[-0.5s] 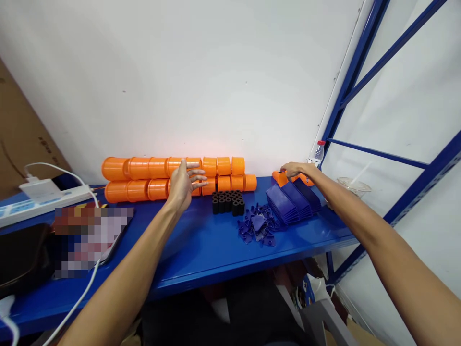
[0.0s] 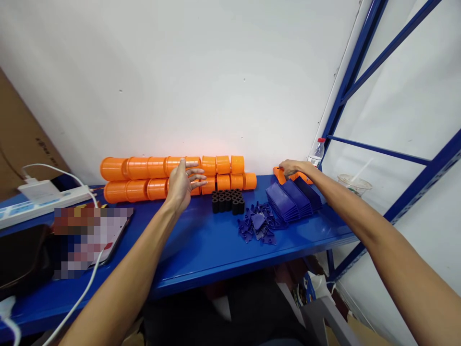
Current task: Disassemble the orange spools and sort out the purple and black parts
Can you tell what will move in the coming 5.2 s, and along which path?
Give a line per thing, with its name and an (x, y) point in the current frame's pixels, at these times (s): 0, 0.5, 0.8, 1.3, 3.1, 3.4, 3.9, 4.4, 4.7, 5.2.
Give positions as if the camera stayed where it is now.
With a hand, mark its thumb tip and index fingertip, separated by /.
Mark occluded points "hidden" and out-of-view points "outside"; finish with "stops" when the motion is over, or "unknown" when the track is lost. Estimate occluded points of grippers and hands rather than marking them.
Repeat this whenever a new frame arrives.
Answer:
orange spool dispenser: (264, 167) (234, 151) (201, 189) (217, 200) (202, 196) (203, 198) (213, 208) (198, 191) (192, 184) (192, 185)
small purple plastic piece: hidden (242, 129) (205, 157) (224, 172) hidden hidden hidden hidden hidden hidden
black roller: hidden (236, 126) (197, 156) (220, 168) (205, 167) (208, 168) (222, 175) (231, 183) (230, 197) (230, 199)
left hand: (181, 155)/(196, 164) (192, 150)/(200, 163) (188, 148)/(203, 160) (213, 162)/(220, 172) (200, 164)/(203, 168) (204, 163)/(205, 169) (221, 169)/(222, 179) unknown

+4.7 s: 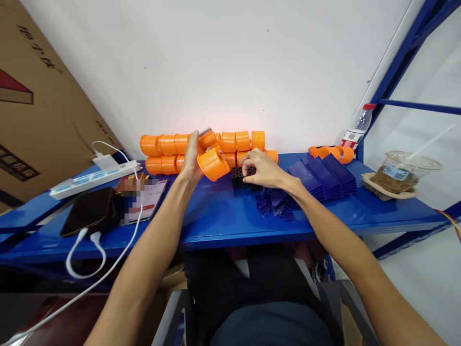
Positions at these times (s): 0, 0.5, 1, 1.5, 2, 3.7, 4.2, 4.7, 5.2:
orange spool dispenser: (212, 159) (212, 159) (213, 159) (217, 162) (271, 122) (285, 159) stops
orange spool dispenser: (321, 152) (321, 152) (321, 152) (321, 152) (321, 152) hidden (248, 131) (228, 172) (234, 182)
small purple plastic piece: hidden hidden hidden hidden hidden hidden (255, 115) (234, 144) (240, 150)
black roller: hidden hidden hidden hidden hidden hidden (251, 112) (226, 141) (235, 148)
left hand: (197, 127)/(210, 134) (199, 131)/(214, 136) (199, 130)/(214, 136) (202, 127)/(215, 136) (200, 124)/(216, 137) (205, 127)/(216, 140) (212, 124)/(224, 139) (223, 132)/(230, 143) (232, 138)/(238, 149)
right hand: (247, 176)/(246, 177) (247, 181)/(247, 182) (247, 182)/(249, 181) (245, 169)/(232, 154) (262, 149)/(258, 113) unknown

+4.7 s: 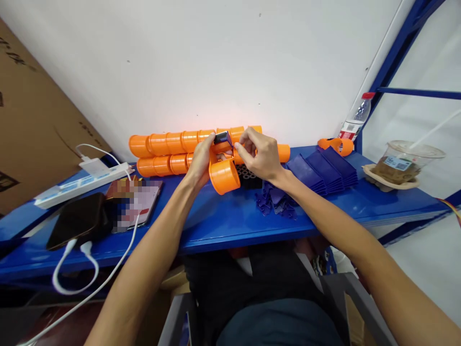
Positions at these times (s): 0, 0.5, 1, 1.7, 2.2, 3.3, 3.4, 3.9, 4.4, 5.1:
orange spool dispenser: (224, 170) (233, 181) (215, 167) (220, 172) (230, 181) (210, 158) (210, 158) (212, 159) (212, 159) (289, 117)
small purple plastic piece: (229, 140) (236, 146) (275, 158) (269, 170) hidden hidden hidden hidden hidden hidden
black roller: (221, 137) (231, 145) (208, 134) (218, 139) (233, 145) (240, 174) (241, 174) (242, 175) (242, 175) hidden
metal blade: hidden hidden hidden hidden hidden (194, 125) (194, 125) (196, 126) (196, 126) (292, 93)
left hand: (217, 128)/(225, 139) (227, 134)/(234, 146) (200, 128)/(214, 131) (212, 132)/(221, 137) (229, 135)/(235, 145) (179, 118)/(198, 126) (180, 119)/(198, 126) (182, 118)/(200, 128) (181, 118)/(201, 131) (185, 116)/(204, 128)
right hand: (233, 148)/(231, 148) (236, 148)/(234, 150) (269, 152)/(269, 150) (274, 173)/(268, 171) (237, 151)/(236, 150) (238, 180)/(238, 180) (239, 180)/(238, 181) (240, 181)/(240, 180) (242, 178)/(238, 177) (280, 141)/(274, 111)

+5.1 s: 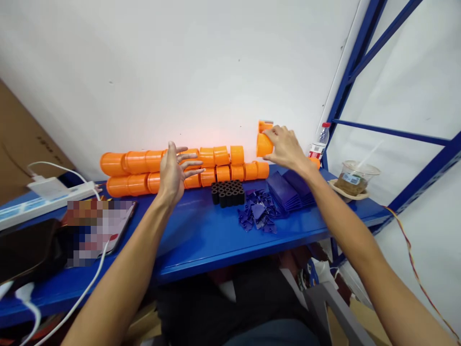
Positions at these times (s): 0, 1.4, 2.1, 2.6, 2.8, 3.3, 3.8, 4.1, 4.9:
orange spool dispenser: (265, 140) (275, 167) stops
orange spool dispenser: (315, 162) (308, 163) (272, 129) (196, 175) (212, 186) (212, 195) (198, 184) (206, 188) (217, 199)
small purple plastic piece: hidden hidden (268, 111) (193, 147) (212, 154) (220, 160) (257, 173) (261, 190) hidden
black roller: hidden hidden (262, 107) (182, 146) (206, 154) (214, 158) (194, 153) (201, 157) (221, 164)
left hand: (168, 138)/(186, 148) (166, 144)/(182, 149) (189, 139)/(195, 152) (185, 143)/(196, 154) (203, 148)/(211, 158) (210, 151)/(216, 163) (187, 150)/(198, 152) (195, 154)/(201, 156) (218, 156)/(220, 169)
right hand: (258, 160)/(252, 134) (297, 155)/(301, 149) (278, 126)/(284, 121) (203, 161)/(205, 161) (212, 160)/(214, 157) (221, 162)/(220, 163) (252, 168)/(257, 168) (256, 192)/(260, 189) (220, 167)/(227, 167)

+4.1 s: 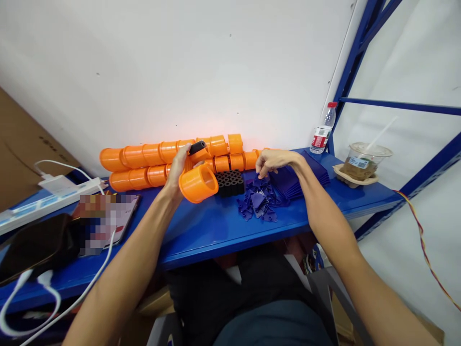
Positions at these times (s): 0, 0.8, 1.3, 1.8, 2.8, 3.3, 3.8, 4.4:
orange spool dispenser: (198, 178) (212, 189) (175, 159) (178, 160) (182, 161) (235, 122) (252, 139) (250, 140)
black roller: (197, 147) (216, 153) (214, 164) (217, 181) hidden hidden hidden hidden
left hand: (190, 144)/(196, 146) (212, 144)/(216, 158) (144, 133)/(156, 141) (148, 129)/(164, 137) (151, 129)/(167, 141) (164, 131)/(186, 140) (165, 139)/(181, 144) (164, 134)/(179, 144)
right hand: (256, 181)/(260, 178) (216, 156)/(223, 156) (221, 157)/(223, 156) (213, 188)/(213, 187) (216, 174)/(203, 168) (238, 147)/(229, 118) (259, 149)/(253, 140) (254, 151)/(245, 137)

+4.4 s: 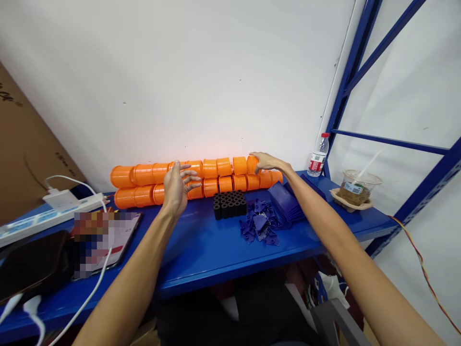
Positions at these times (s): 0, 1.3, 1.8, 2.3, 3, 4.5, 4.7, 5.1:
orange spool dispenser: (277, 177) (271, 144) (207, 186) (202, 193) (195, 204) (239, 156) (289, 146) (305, 171)
metal blade: hidden (271, 122) (196, 155) (214, 164) (224, 175) (194, 241) stops
left hand: (177, 157)/(188, 166) (190, 155)/(196, 166) (191, 158)/(203, 164) unknown
right hand: (256, 173)/(248, 160) (275, 159)/(270, 145) (217, 202)/(195, 186) (225, 166)/(227, 170) (229, 179)/(239, 180) (240, 172)/(236, 156) (286, 158)/(286, 148) (294, 161)/(296, 157)

